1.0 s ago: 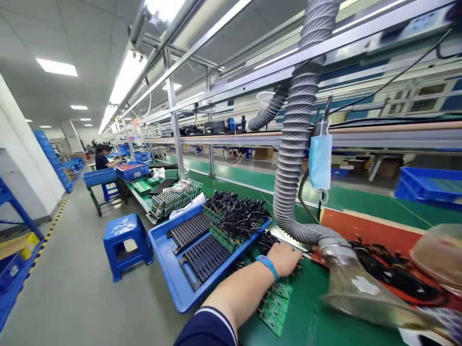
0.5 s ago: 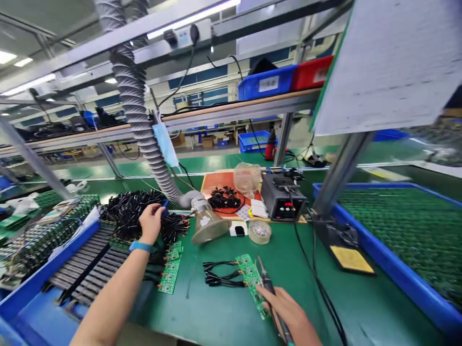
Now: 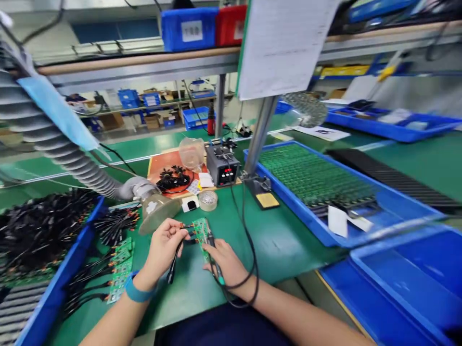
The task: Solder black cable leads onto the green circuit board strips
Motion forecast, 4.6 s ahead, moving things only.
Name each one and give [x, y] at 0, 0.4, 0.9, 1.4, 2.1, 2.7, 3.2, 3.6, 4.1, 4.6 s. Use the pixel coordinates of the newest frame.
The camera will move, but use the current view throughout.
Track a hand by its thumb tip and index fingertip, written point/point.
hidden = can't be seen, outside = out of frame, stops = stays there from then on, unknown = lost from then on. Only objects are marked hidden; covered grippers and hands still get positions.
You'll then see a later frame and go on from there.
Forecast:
soldering iron: [214, 258] [220, 230] [207, 233] [209, 232] [210, 232] [210, 238] [210, 235] [208, 233] [210, 234] [211, 238]
black cable lead: [174, 262] [183, 268] [184, 262] [185, 264] [187, 263] [192, 253] [192, 253] [189, 243] stops
left hand: [189, 228]/[182, 230] [198, 238]/[190, 243] [198, 237]/[191, 244] [201, 241]/[194, 245] [201, 246]/[197, 249] [201, 251]/[199, 254] [201, 251]/[197, 253] [196, 241]/[194, 246] [195, 240]/[193, 241] [196, 240]/[194, 242]
right hand: [204, 265]/[201, 249] [210, 225]/[203, 215] [197, 234]/[192, 230] [198, 236]/[194, 229] [199, 240]/[194, 230] [201, 242]/[194, 234] [201, 242]/[195, 234] [197, 235]/[196, 228] [197, 237]/[197, 228] [198, 241]/[198, 229]

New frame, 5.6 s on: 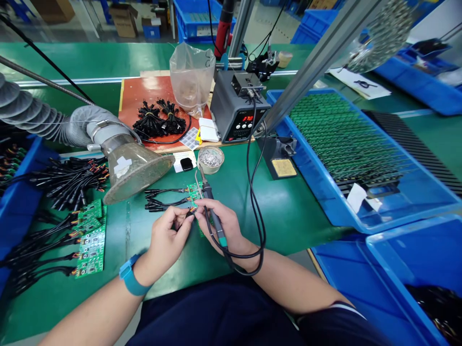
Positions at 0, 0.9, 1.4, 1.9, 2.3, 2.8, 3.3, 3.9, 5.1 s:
soldering iron: [214, 217] [215, 215] [216, 213] [217, 211] [219, 211] [260, 262] [249, 262] [243, 261] [246, 265]
black cable lead: [180, 220] [181, 222] [181, 223] [180, 222] [180, 221] [186, 227] [186, 228] stops
left hand: [191, 217]/[189, 216] [192, 218]/[194, 216] [192, 218]/[191, 219] [191, 217]/[190, 216] [191, 217]/[190, 219] [192, 223]/[195, 227] stops
right hand: [199, 213]/[194, 204] [201, 212]/[196, 201] [199, 212]/[197, 200] [199, 211]/[198, 199] [205, 209]/[201, 196] [239, 249]/[235, 239] [226, 247]/[220, 237] [222, 245]/[215, 236] [226, 248]/[221, 238]

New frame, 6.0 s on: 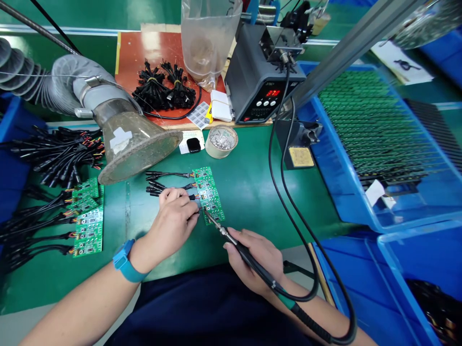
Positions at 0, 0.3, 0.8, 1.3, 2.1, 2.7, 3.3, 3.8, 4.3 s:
soldering iron: [253, 262] [256, 262] [251, 259] [252, 259] [259, 258] stops

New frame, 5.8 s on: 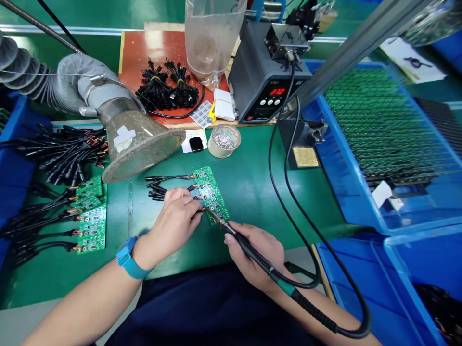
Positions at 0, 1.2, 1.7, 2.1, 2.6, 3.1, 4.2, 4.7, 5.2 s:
soldering iron: [256, 255] [258, 254] [256, 254] [260, 254] [267, 249] [266, 248] [257, 244] [257, 245] [268, 244]
right hand: [230, 235]/[227, 226] [232, 232]/[229, 225] [231, 234]/[228, 226] [234, 234]/[231, 226] [242, 231]/[239, 223] [240, 229]/[236, 223] [234, 228]/[230, 221] [233, 228]/[229, 222] [242, 226]/[240, 215]

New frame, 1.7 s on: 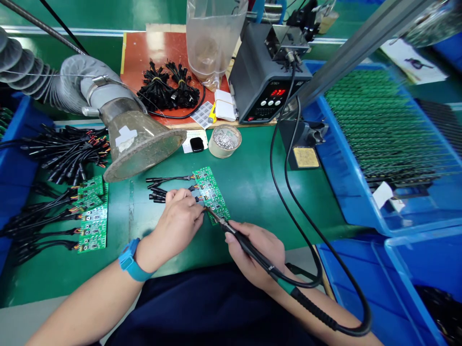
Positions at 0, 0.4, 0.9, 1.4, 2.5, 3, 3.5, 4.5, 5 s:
soldering iron: [256, 254] [260, 254] [267, 249] [266, 247] [258, 244] [257, 245] [268, 244] [250, 226] [242, 219]
black cable lead: [192, 216] [192, 217] [193, 215] [193, 214] [192, 214] [191, 214] [191, 214] [180, 212] [180, 212]
left hand: [202, 211]/[203, 217] [202, 210]/[203, 217] [204, 212]/[208, 214] [205, 212]/[208, 216] [206, 211]/[206, 216] [206, 210]/[207, 215] [206, 211]/[206, 216] [120, 190]/[106, 185] [81, 146]/[74, 149]
right hand: [231, 233]/[228, 226] [235, 233]/[232, 226] [243, 231]/[240, 223] [241, 229]/[236, 222] [234, 227]/[231, 221] [234, 227]/[230, 222] [243, 226]/[240, 215] unknown

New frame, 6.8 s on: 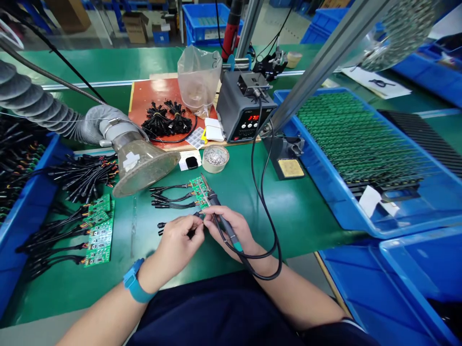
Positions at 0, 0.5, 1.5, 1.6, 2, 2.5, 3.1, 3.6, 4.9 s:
soldering iron: [224, 223] [224, 221] [229, 224] [239, 225] [275, 259] [269, 264] [261, 261] [260, 263] [255, 267]
black cable lead: [182, 226] [182, 225] [186, 223] [186, 225] [185, 233] stops
left hand: [201, 225]/[203, 231] [201, 218]/[197, 225] [202, 224]/[200, 217] [201, 224]/[202, 219] [205, 230]/[209, 226] [205, 227]/[206, 231] stops
right hand: [208, 222]/[203, 213] [206, 223]/[205, 212] [212, 224]/[211, 211] [223, 224]/[219, 212] [263, 261]/[248, 231] [246, 248]/[241, 243] [238, 247]/[236, 240] [237, 249]/[235, 241] [237, 253]/[235, 245]

